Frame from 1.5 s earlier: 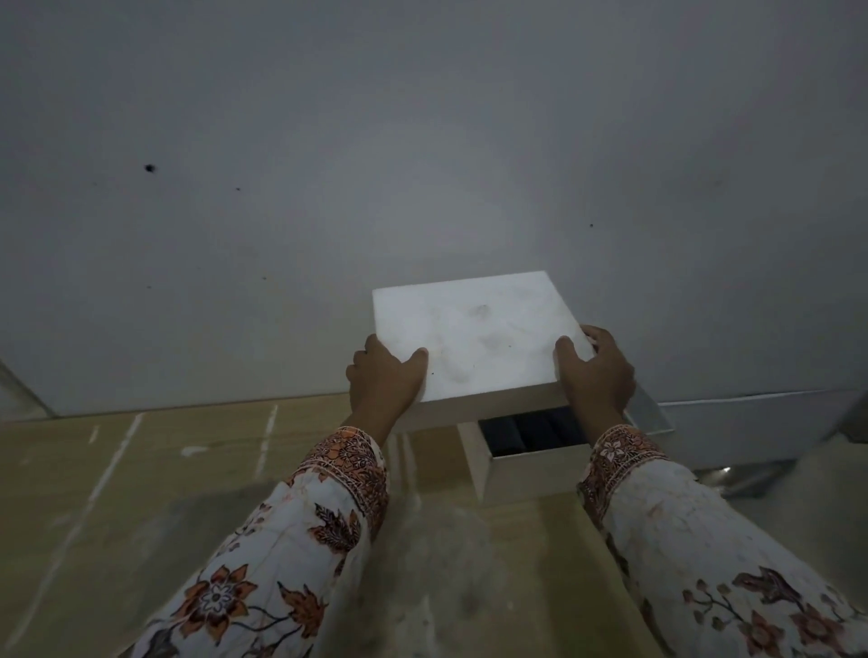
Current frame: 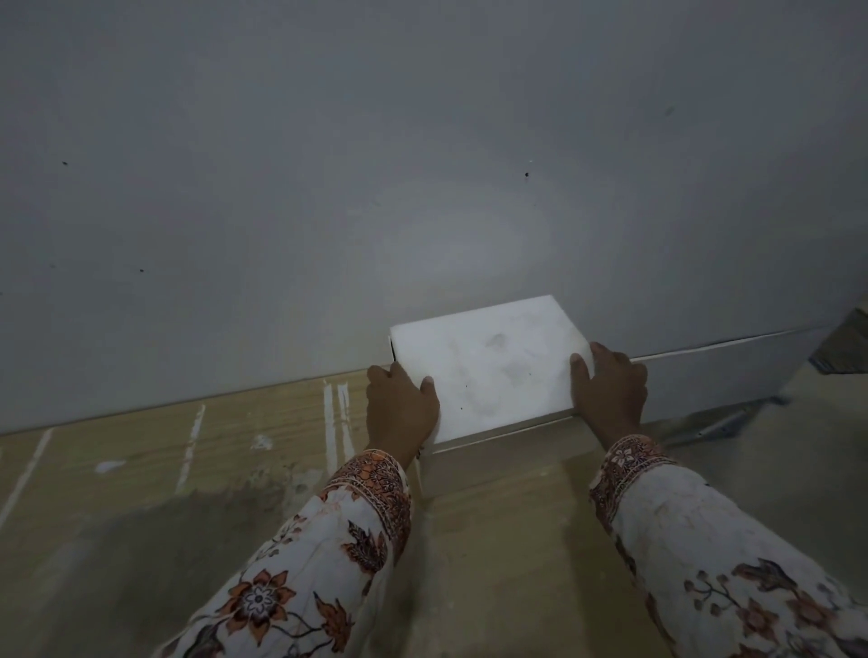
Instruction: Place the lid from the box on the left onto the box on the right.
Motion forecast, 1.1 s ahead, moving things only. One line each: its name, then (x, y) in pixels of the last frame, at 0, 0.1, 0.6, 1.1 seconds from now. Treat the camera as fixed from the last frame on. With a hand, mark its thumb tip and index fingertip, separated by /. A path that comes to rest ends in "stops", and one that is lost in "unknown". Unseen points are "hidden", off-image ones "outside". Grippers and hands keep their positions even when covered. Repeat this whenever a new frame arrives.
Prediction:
left hand: (427, 376)/(401, 373) (423, 382)/(400, 379) (413, 382)/(395, 371) (410, 365)/(394, 353)
right hand: (578, 357)/(596, 348) (576, 363)/(591, 351) (565, 375)/(578, 361) (560, 366)/(573, 350)

